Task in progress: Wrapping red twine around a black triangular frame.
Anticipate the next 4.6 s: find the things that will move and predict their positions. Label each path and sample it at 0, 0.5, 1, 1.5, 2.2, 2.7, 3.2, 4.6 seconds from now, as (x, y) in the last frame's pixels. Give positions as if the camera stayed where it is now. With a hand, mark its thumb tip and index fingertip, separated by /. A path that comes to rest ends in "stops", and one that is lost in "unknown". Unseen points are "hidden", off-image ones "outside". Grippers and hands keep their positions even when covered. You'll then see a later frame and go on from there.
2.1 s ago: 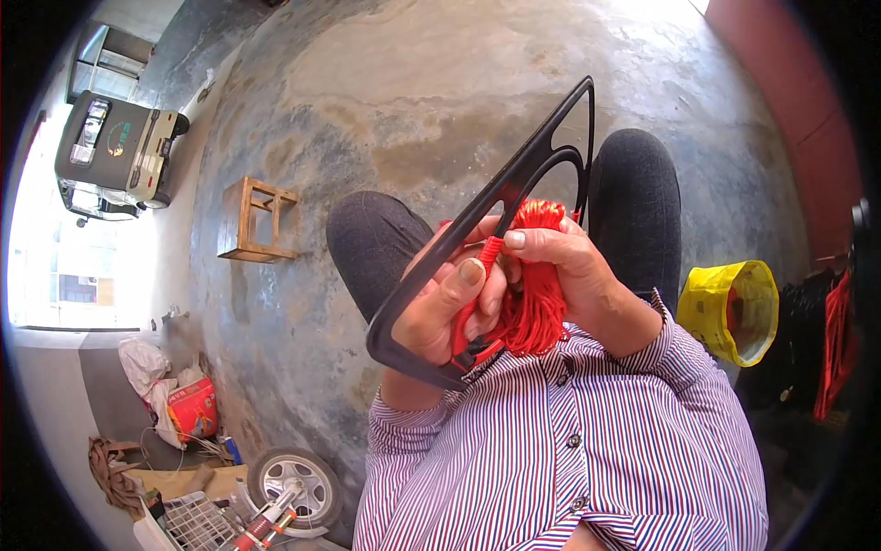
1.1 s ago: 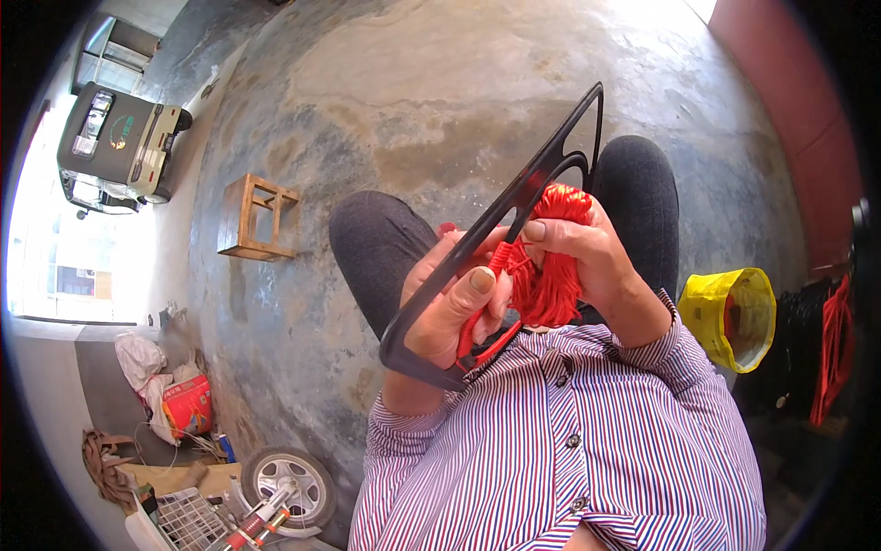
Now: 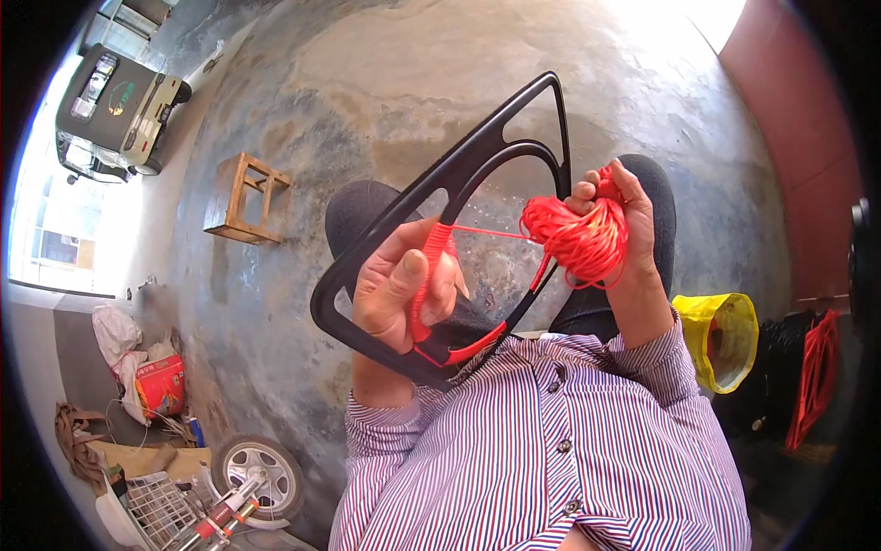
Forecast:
black triangular frame with inner ring: (461, 168) (511, 173) (522, 192) (523, 188) (521, 183) (522, 176) (520, 174) (528, 176)
bundle of red twine: (581, 234) (536, 266) (517, 281) (530, 278) (523, 269) (516, 259) (505, 249) (501, 267)
left hand: (410, 255)/(446, 213) (439, 244)/(484, 218) (422, 216)/(507, 215) (410, 217)/(502, 213) (447, 234)/(503, 217) (441, 230)/(494, 215) (426, 239)/(480, 214) (458, 252)/(499, 207)
right hand: (615, 164)/(605, 180) (544, 316)/(518, 218) (526, 316)/(516, 245) (532, 295)/(538, 229) (506, 293)/(515, 235) (520, 273)/(514, 220) (518, 271)/(519, 223) (628, 219)/(614, 208)

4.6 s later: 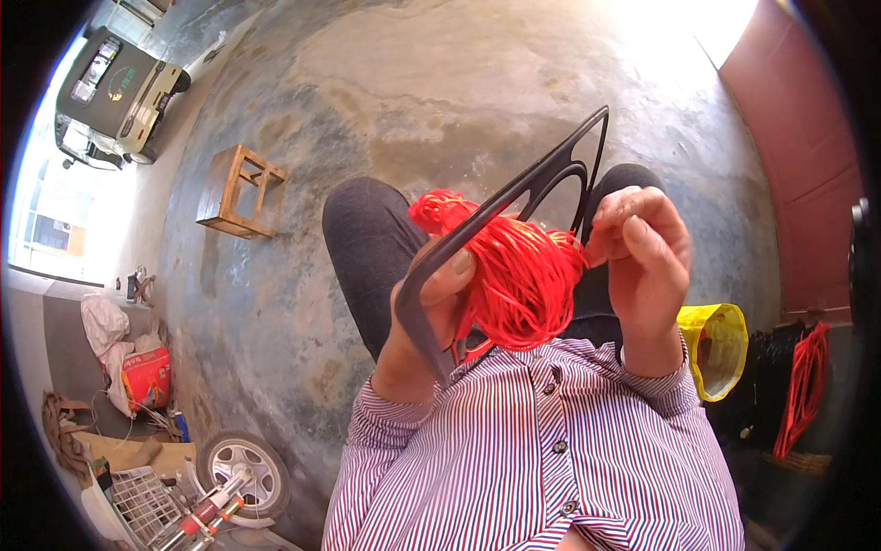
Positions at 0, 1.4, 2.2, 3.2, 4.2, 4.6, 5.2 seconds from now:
black triangular frame with inner ring: (537, 179) (511, 173) (492, 159) (545, 181) (530, 174) (444, 157) (380, 163)
bundle of red twine: (507, 267) (596, 256) (555, 263) (493, 272) (596, 238) (689, 262) (701, 272)
left hand: (466, 251)/(505, 208) (452, 256)/(475, 201) (410, 216)/(469, 197) (445, 237)/(485, 215) (403, 236)/(503, 208) (376, 229)/(429, 196) (347, 239)/(363, 193)
right hand: (631, 225)/(618, 214) (632, 204)/(595, 209) (577, 286)/(537, 217) (567, 209)/(553, 214) (643, 197)/(609, 204) (716, 194)/(699, 219) (722, 213)/(703, 236)

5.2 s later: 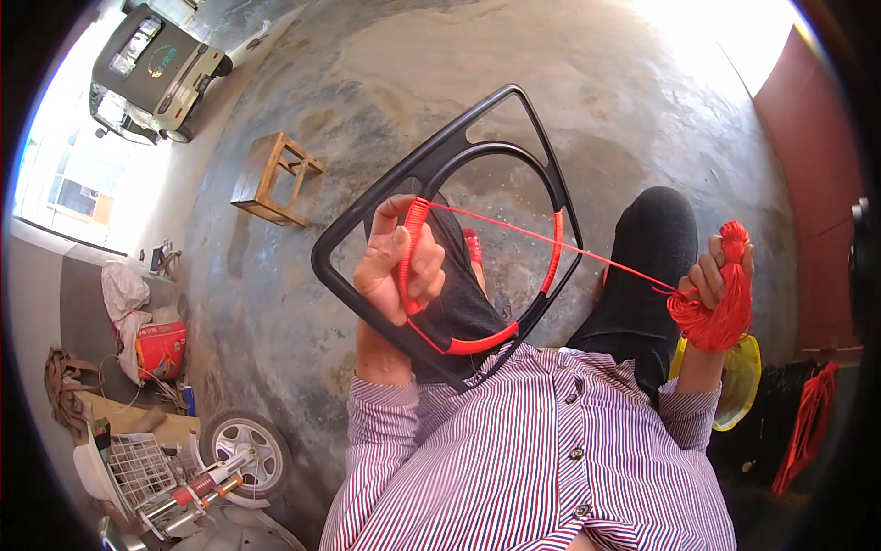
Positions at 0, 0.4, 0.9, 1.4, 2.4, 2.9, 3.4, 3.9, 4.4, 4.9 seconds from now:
black triangular frame with inner ring: (432, 163) (503, 160) (577, 192) (601, 265) (461, 162) (488, 163) (568, 197) (600, 277) (591, 225) (553, 194)
bundle of red twine: (721, 298) (636, 261) (550, 261) (553, 290) (733, 308) (671, 256) (554, 276) (550, 317) (553, 232) (713, 275)
left hand: (395, 231)/(412, 189) (428, 221)/(487, 194) (533, 248)/(556, 216) (518, 285)/(543, 247) (413, 232)/(447, 195) (435, 229)/(475, 188) (481, 220)/(550, 213) (508, 246)/(590, 254) (433, 229)/(564, 238) (437, 234)/(529, 210)
right hand: (746, 242)/(727, 263) (668, 254)/(635, 212) (554, 260)/(567, 230) (585, 219)/(545, 224) (780, 260)/(754, 276) (705, 230)/(672, 209) (554, 280)/(569, 232) (580, 230)/(536, 235) (616, 227)/(590, 216) (739, 216)/(718, 216)

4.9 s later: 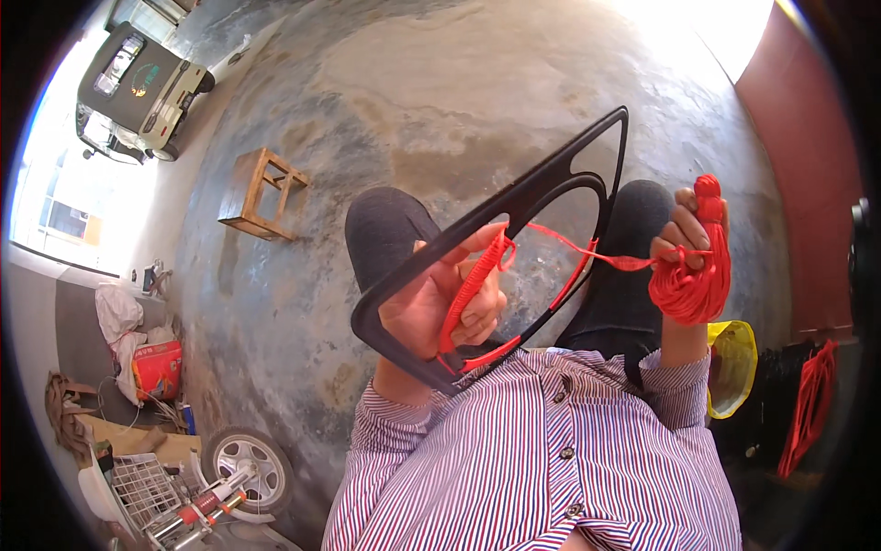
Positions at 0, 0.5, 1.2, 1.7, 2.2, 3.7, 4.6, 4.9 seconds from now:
black triangular frame with inner ring: (523, 197) (430, 170) (540, 195) (575, 277) (565, 235) (524, 183) (548, 191) (547, 194)
bundle of red twine: (697, 264) (679, 292) (522, 274) (541, 312) (526, 221) (548, 259) (564, 279) (575, 273)
left hand: (410, 245)/(501, 215) (392, 244)/(412, 194) (417, 230)/(519, 213) (501, 271)/(551, 257) (425, 239)/(542, 246) (480, 251)/(500, 205) (498, 267)/(513, 219) (497, 256)/(523, 218)
right hand: (719, 203)/(697, 205) (706, 231)/(675, 237) (525, 272)/(542, 227) (558, 224)/(517, 235) (592, 216)/(566, 210) (531, 217)/(521, 220) (543, 240)/(534, 240) (558, 233)/(552, 232)

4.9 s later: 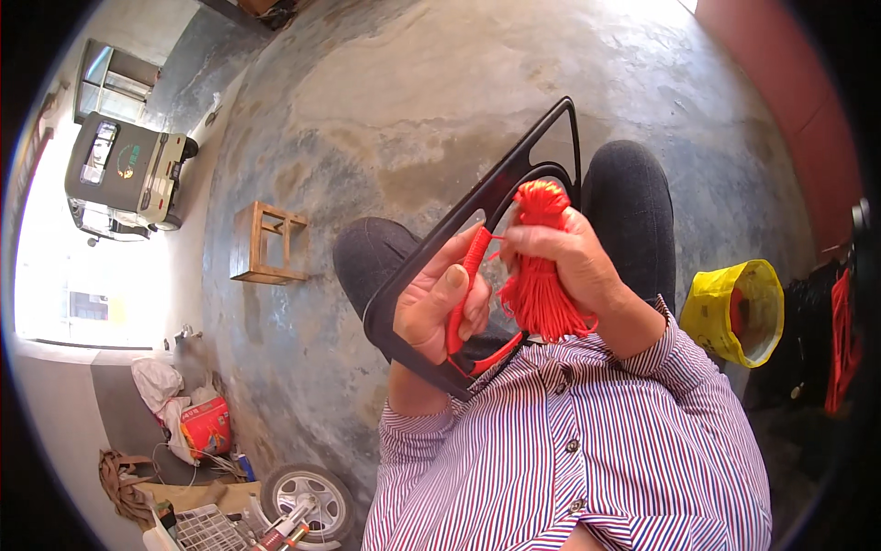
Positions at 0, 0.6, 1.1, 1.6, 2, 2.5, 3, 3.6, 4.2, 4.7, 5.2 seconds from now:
black triangular frame with inner ring: (493, 193) (512, 178) (535, 175) (550, 211) (543, 202) (546, 188) (529, 173) (530, 172) (518, 172) (487, 173) (469, 172)
bundle of red twine: (542, 264) (540, 309) (511, 279) (521, 302) (499, 248) (534, 220) (633, 210) (615, 236) (611, 235) (614, 231) (570, 202)
left hand: (452, 269)/(478, 222) (413, 237)/(482, 218) (441, 257)/(495, 215) (441, 259)/(490, 223) (403, 249)/(512, 272) (404, 246)/(525, 216) (448, 242)/(514, 203) (494, 253)/(512, 202) (483, 251)/(502, 202) (457, 241)/(472, 196) (434, 236)/(461, 201)
right hand: (514, 229)/(510, 229) (515, 297)/(503, 234) (559, 201)/(547, 206) (484, 230)/(483, 252) (514, 176)/(489, 191) (533, 194)/(520, 200) (668, 171)/(637, 172) (647, 186)/(589, 209) (645, 183)/(587, 201) (646, 172)/(601, 195) (599, 177)/(563, 158)

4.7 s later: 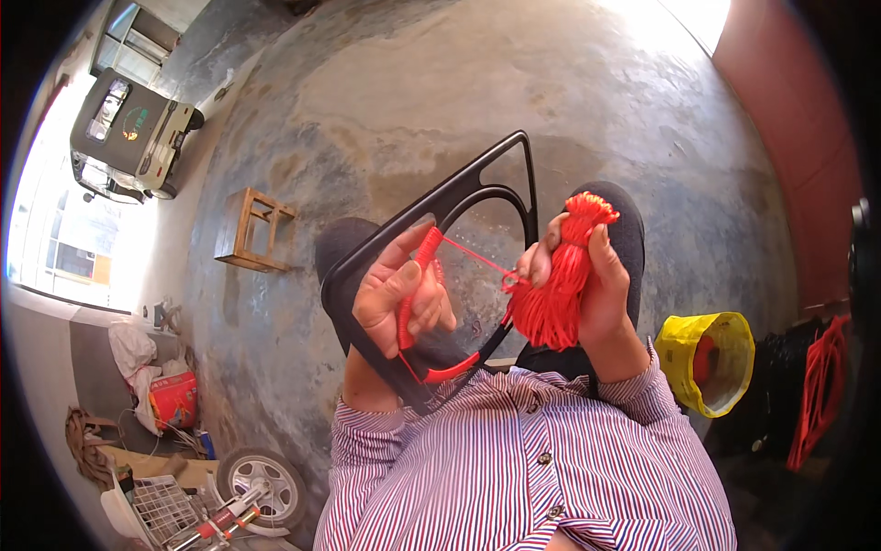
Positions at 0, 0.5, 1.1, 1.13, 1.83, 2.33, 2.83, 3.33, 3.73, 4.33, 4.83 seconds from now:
black triangular frame with inner ring: (446, 201) (432, 197) (423, 208) (421, 203) (449, 225) (465, 235) (418, 217) (381, 211) (385, 209) (391, 209) (372, 202)
bundle of red twine: (564, 273) (526, 238) (419, 266) (412, 269) (401, 246) (394, 243) (506, 252) (506, 283) (519, 260) (517, 273) (510, 272)
left hand: (406, 264)/(431, 221) (389, 255)/(423, 223) (375, 247)/(428, 223) (378, 247)/(425, 222) (345, 255)/(425, 262) (347, 255)/(445, 258) (319, 262)/(405, 236) (335, 286)/(371, 237) (348, 277)/(373, 229) (355, 269)/(382, 228) (334, 265)/(360, 231)
right hand: (608, 217)/(557, 235) (557, 218)/(527, 194) (423, 259)/(437, 235) (425, 257)/(436, 238) (418, 177)/(393, 190) (388, 182)/(362, 193) (497, 202)/(482, 228) (510, 233)/(474, 258) (567, 204)/(513, 198) (526, 226)/(499, 224) (515, 256)/(497, 217)

